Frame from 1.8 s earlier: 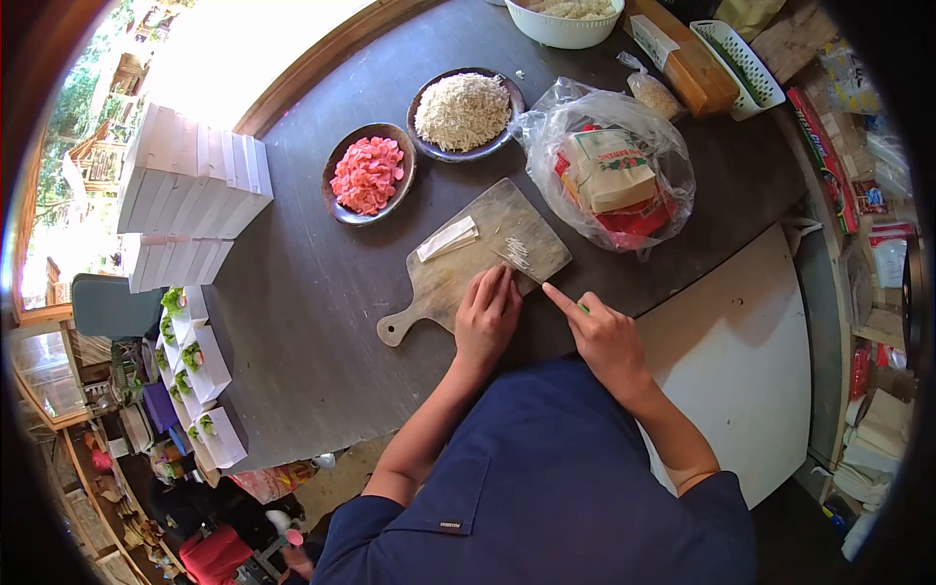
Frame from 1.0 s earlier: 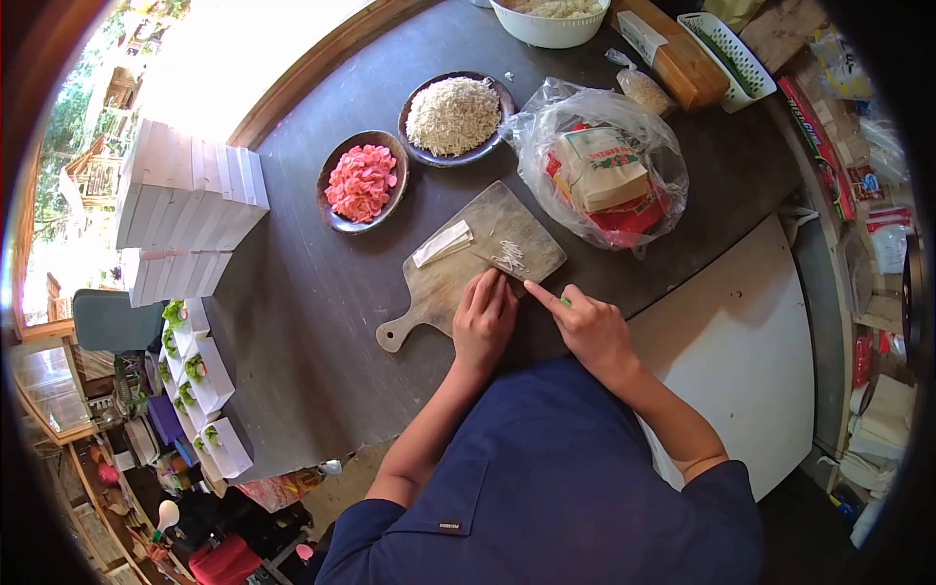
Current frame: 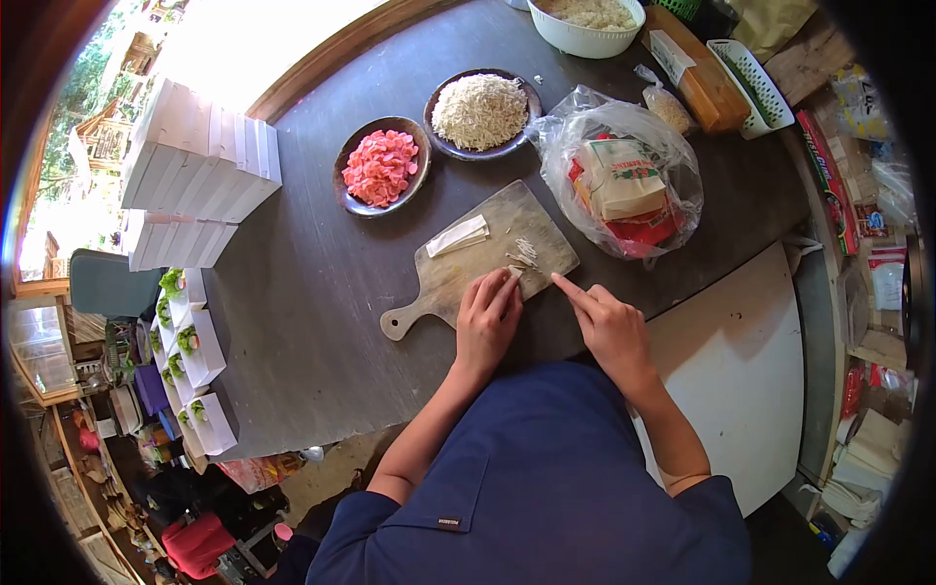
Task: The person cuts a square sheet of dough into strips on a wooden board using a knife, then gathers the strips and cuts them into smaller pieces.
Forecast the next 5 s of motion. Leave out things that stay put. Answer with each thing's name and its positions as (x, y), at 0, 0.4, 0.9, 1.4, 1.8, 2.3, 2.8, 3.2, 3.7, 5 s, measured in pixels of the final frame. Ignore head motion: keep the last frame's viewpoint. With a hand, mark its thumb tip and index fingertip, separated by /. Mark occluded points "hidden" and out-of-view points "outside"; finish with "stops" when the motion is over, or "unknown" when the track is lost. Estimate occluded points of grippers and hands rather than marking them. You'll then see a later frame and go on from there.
green-handled knife: (550, 276) (552, 293) (542, 303) (543, 305) (541, 309) (547, 312) (542, 309) (536, 305) (544, 309) (539, 303)
left hand: (514, 293)/(514, 276) (509, 290)/(510, 274) (503, 308)/(505, 286) stops
right hand: (576, 305)/(554, 273) (582, 324)/(557, 290) (574, 336)/(549, 300) (576, 340)/(548, 306) (580, 348)/(547, 311) (587, 350)/(553, 313) (583, 345)/(548, 309) (576, 340)/(541, 305) (579, 342)/(551, 308) (570, 335)/(545, 302)

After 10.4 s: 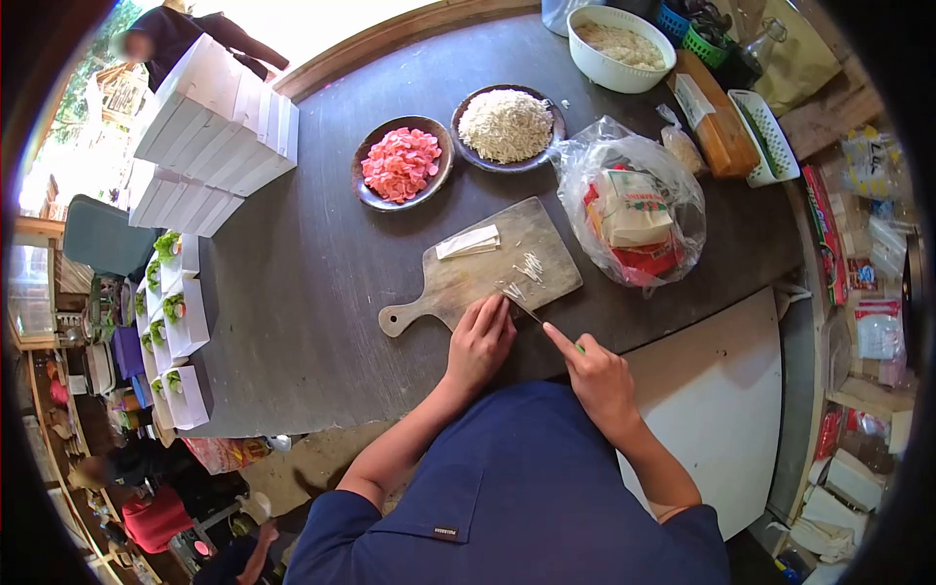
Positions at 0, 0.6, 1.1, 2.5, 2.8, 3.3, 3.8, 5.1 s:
green-handled knife: (541, 323) (532, 317) (530, 315) stops
right hand: (566, 353)/(545, 321) (558, 351)/(535, 316) (556, 347)/(532, 313) stops

